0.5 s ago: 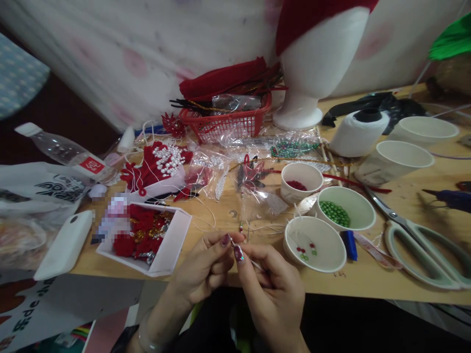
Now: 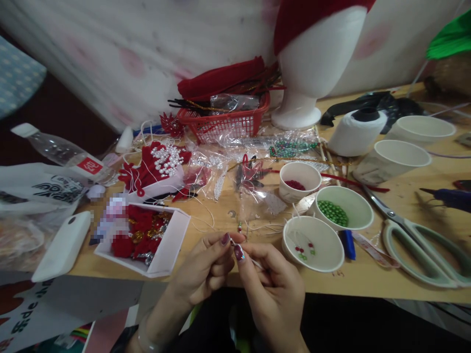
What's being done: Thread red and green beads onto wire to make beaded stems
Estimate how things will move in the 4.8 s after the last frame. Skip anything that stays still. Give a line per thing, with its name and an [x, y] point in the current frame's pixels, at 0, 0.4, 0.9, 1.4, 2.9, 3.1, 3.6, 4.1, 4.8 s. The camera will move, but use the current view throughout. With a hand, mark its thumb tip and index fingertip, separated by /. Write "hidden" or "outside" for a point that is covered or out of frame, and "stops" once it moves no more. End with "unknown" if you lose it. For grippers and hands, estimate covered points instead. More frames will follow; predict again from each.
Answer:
left hand: [228, 237]/[238, 244] [229, 238]/[238, 247] [230, 243]/[231, 241] [229, 239]/[227, 246] [227, 243]/[225, 243] [225, 246]/[224, 242] [222, 241]/[220, 241] [221, 246]/[219, 247] [215, 243]/[220, 245]
right hand: [238, 253]/[231, 255] [237, 252]/[233, 257] [238, 251]/[232, 257] [237, 250]/[232, 258] [235, 251]/[225, 250] [235, 252]/[224, 251] stops

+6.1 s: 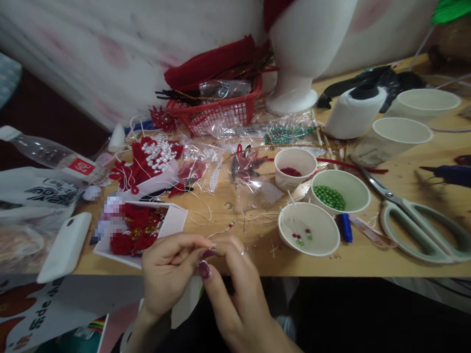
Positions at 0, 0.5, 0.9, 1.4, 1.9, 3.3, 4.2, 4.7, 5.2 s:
thin white wire with small beads: [206, 258] [212, 249] [214, 245] [223, 243] [225, 242] [229, 239] [227, 246] stops
left hand: [206, 246]/[205, 247] [206, 245]/[207, 247] [210, 242]/[210, 242] [206, 221]/[217, 203] [206, 208]/[223, 198] [217, 225]/[196, 250] [226, 233]/[201, 259] [229, 234]/[200, 262] [230, 233]/[202, 261]
right hand: [206, 265]/[199, 258] [221, 253]/[210, 261] [222, 252]/[212, 258] [226, 250]/[216, 253] [228, 250]/[215, 250] [236, 243]/[228, 250] [231, 244]/[228, 265] [231, 244]/[237, 266] [231, 242]/[237, 261]

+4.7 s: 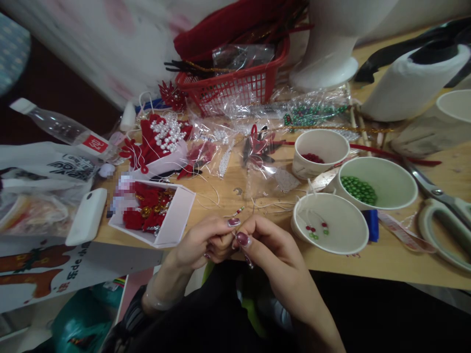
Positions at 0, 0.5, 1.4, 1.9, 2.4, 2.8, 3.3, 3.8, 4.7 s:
thin white wire with small beads: [235, 233] [237, 231] [232, 217] [229, 220] stops
left hand: [237, 220]/[206, 244] [239, 219]/[208, 243] [229, 209]/[209, 239] [224, 207]/[205, 236] [229, 212]/[212, 234] [226, 212]/[212, 236] [227, 213]/[215, 244] [223, 213]/[212, 246] [225, 213]/[218, 243]
right hand: [239, 231]/[244, 254] [239, 229]/[245, 249] [239, 227]/[228, 224] [238, 229]/[226, 228] [238, 228]/[228, 229] [237, 230]/[226, 231] [236, 229]/[227, 228] [239, 232]/[226, 229] [238, 231]/[227, 225]

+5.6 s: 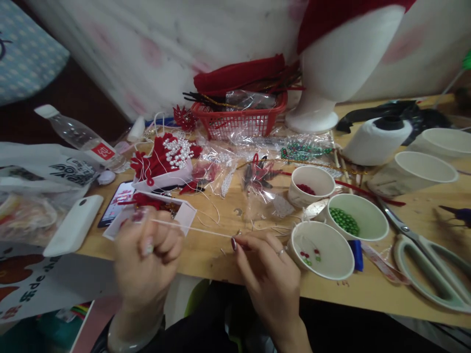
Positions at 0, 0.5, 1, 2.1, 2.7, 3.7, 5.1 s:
thin white wire with small beads: [224, 235] [234, 234] [233, 237] [240, 239] [240, 239] [240, 239] [236, 240]
left hand: [165, 220]/[143, 252] [209, 225]/[198, 259] [231, 226]/[219, 259] [234, 230]/[237, 238] [238, 235]/[240, 241] [237, 228]/[243, 240] [234, 232]/[240, 244]
right hand: [240, 243]/[234, 242] [249, 246]/[239, 231] [244, 248]/[231, 239] [249, 250]/[239, 243] [249, 249]/[242, 250] [249, 248]/[242, 248] [242, 250]/[236, 247]

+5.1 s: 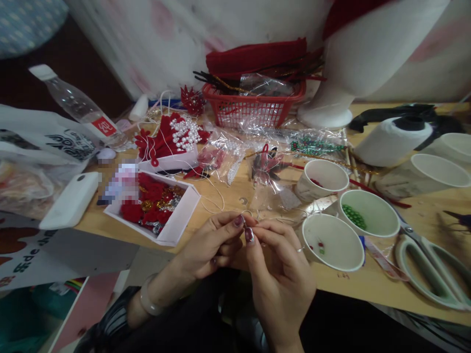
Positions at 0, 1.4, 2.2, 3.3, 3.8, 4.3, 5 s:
thin white wire with small beads: [246, 226] [245, 225] [241, 227] [241, 231] [237, 228] [246, 215] [236, 232]
left hand: [245, 217]/[249, 231] [242, 223]/[242, 226] [236, 230]/[243, 230] [227, 229]/[235, 233] [165, 205]/[167, 211] [178, 205]/[180, 202] [224, 206]/[223, 215]
right hand: [252, 237]/[247, 233] [250, 236]/[244, 231] [244, 238]/[236, 235] [241, 238]/[237, 242] [246, 234]/[243, 236] [256, 233]/[247, 221] [242, 241]/[236, 238]

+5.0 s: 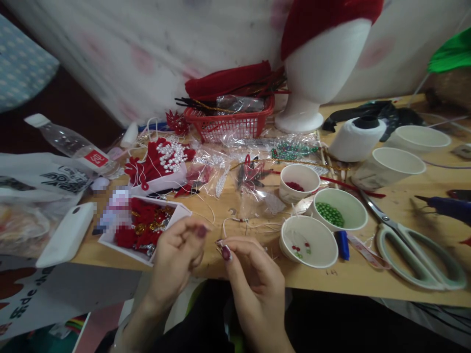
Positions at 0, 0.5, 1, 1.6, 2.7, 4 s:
thin white wire with small beads: [220, 244] [227, 238] [227, 238] [228, 237] [233, 237] [230, 234]
left hand: [207, 221]/[208, 229] [218, 218]/[221, 207] [221, 211]/[225, 205] [233, 224]/[226, 231] [235, 227]/[238, 237] [232, 231]/[226, 234]
right hand: [227, 252]/[218, 250] [232, 248]/[224, 246] [231, 248]/[224, 245] [235, 248]/[226, 245] [237, 244]/[233, 244] [234, 244]/[224, 238]

